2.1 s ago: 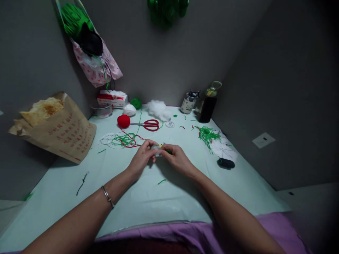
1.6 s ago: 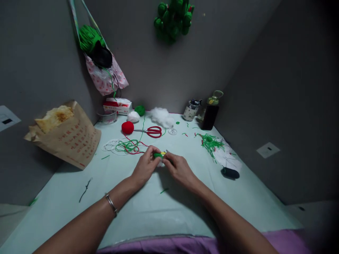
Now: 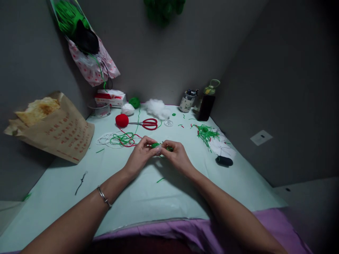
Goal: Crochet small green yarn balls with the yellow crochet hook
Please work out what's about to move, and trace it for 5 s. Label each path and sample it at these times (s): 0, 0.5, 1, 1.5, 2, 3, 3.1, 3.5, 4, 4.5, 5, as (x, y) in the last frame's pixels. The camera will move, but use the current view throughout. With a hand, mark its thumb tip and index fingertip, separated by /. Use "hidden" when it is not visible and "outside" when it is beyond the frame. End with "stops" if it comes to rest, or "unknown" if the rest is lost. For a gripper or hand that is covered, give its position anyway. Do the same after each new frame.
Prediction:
small green crocheted ball: (156, 146) (153, 148) (155, 145) (156, 147) (152, 148) (156, 146) (155, 145) (152, 148) (156, 147) (144, 140) (148, 138)
tuft of white stuffing: (159, 150) (155, 158) (156, 153) (156, 151) (156, 151) (158, 152) (157, 152) (153, 156) (160, 147) hidden hidden
left hand: (160, 148)/(155, 144) (157, 149)/(152, 144) (159, 147)/(153, 144) (158, 146)/(154, 145) (157, 150)/(151, 146) (160, 148)/(154, 144) (159, 147)/(153, 144) (156, 150)/(150, 146) (160, 148)/(155, 144) (149, 139)/(143, 136) (152, 141)/(150, 134)
right hand: (160, 148)/(160, 154) (156, 155)/(157, 158) (158, 150)/(160, 155) (159, 150)/(159, 155) (155, 155)/(154, 161) (158, 148)/(161, 156) (159, 149)/(159, 156) (155, 154)/(155, 160) (160, 145)/(164, 155) (150, 157)/(147, 163) (162, 148)/(159, 150)

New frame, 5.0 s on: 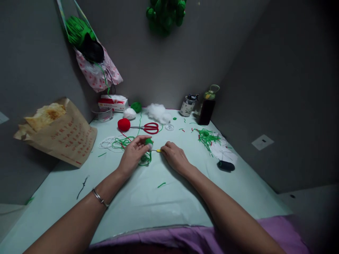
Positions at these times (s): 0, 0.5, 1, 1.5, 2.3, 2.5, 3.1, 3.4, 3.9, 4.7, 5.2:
small green crocheted ball: (149, 143) (154, 147) (155, 146) (152, 145) (153, 146) (153, 146) (155, 149) (153, 147) (154, 146) (157, 152) (157, 154)
yellow crochet hook: (160, 151) (165, 148) (166, 149) (166, 153) (164, 159) (167, 161) (164, 162) (162, 163) (165, 153) hidden hidden
left hand: (153, 145)/(151, 138) (159, 151)/(158, 142) (159, 149)/(159, 142) (156, 148)/(155, 140) (156, 149)/(156, 141) (156, 149)/(156, 142) (155, 150)/(158, 146) (152, 149)/(156, 143) (155, 147)/(157, 143) (161, 153)/(159, 150) (156, 154)/(156, 152)
right hand: (163, 152)/(160, 154) (157, 148)/(165, 154) (160, 148)/(163, 156) (161, 150)/(155, 157) (158, 153)/(155, 160) (158, 150)/(157, 157) (153, 160)/(157, 165) (159, 155)/(160, 165) (155, 152)/(158, 148) (160, 152)/(165, 160) (156, 158)/(160, 163)

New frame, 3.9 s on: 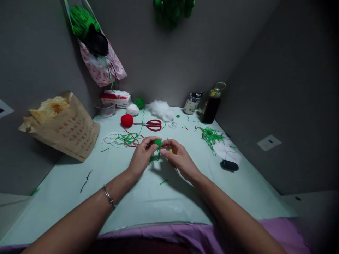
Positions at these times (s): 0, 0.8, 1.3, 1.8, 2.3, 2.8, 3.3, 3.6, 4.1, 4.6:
small green crocheted ball: (158, 143) (161, 149) (160, 151) (157, 150) (160, 144) (162, 145) (160, 145) (155, 144) (154, 142) (157, 144)
yellow crochet hook: (171, 150) hidden hidden hidden hidden hidden hidden hidden (179, 168) (177, 169)
left hand: (159, 144)/(161, 140) (165, 150)/(162, 148) (160, 151)/(160, 149) (162, 152)/(159, 147) (162, 148)/(164, 140) (164, 146)/(167, 139) (164, 146)/(161, 143) (159, 146)/(154, 141) (157, 146)/(159, 139) (158, 148)/(162, 139)
right hand: (159, 149)/(162, 145) (163, 149)/(168, 157) (159, 156)/(163, 160) (159, 156)/(164, 164) (165, 147)/(164, 155) (163, 148)/(165, 157) (160, 152)/(163, 161) (155, 157)/(157, 162) (166, 148)/(160, 151) (161, 152)/(157, 160)

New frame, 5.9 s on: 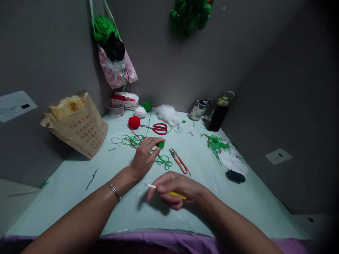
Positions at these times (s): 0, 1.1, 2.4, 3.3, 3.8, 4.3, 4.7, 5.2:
small green crocheted ball: (161, 145) (165, 150) (164, 152) (165, 151) (162, 158) stops
yellow crochet hook: (174, 194) hidden (190, 160) stops
left hand: (161, 148)/(165, 142) (169, 153)/(166, 149) (169, 154)/(166, 150) (161, 145)/(161, 149) (150, 105)/(151, 111) (160, 106)/(159, 105) (163, 107)/(160, 105) (166, 111)/(166, 108)
right hand: (160, 185)/(153, 197) (171, 154)/(172, 155) (165, 161)/(167, 167) (170, 151)/(170, 159) (178, 156)/(173, 157) (183, 137)/(179, 139) (169, 112)/(166, 111) (159, 117)/(160, 114)

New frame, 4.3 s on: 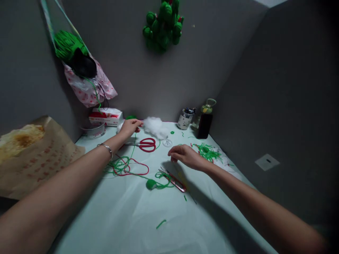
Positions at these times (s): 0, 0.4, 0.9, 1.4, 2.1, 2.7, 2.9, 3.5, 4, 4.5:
small green crocheted ball: (151, 184) (151, 184) (151, 184) (151, 184) (157, 174) (145, 168) (150, 174) (154, 175) (156, 166) (155, 165)
tuft of white stuffing: hidden hidden hidden (152, 123) hidden hidden hidden hidden (142, 173) (151, 174)
left hand: (144, 122)/(143, 120) (149, 121)/(146, 119) (152, 125)/(152, 122) (156, 116)/(157, 121) (145, 160)/(145, 168) (149, 173)/(145, 168) (152, 178)/(149, 173) (154, 177)/(153, 170) (145, 173)/(142, 169) (155, 178)/(151, 171)
right hand: (171, 155)/(168, 158) (155, 127)/(152, 126) (146, 132)/(147, 128) (147, 127)/(148, 123) (152, 177)/(151, 171) (147, 185)/(150, 188) (156, 175)/(157, 182) (150, 187)/(156, 190) (156, 169)/(159, 180) (156, 174)/(159, 184)

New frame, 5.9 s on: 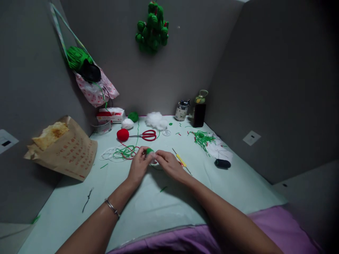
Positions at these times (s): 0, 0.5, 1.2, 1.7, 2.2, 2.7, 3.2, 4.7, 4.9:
right hand: (155, 156)/(156, 163) (152, 158)/(155, 164) (158, 150)/(158, 149) (156, 155)/(159, 160) (156, 158)/(155, 163) (155, 158)/(156, 162) (157, 155)/(157, 161) stops

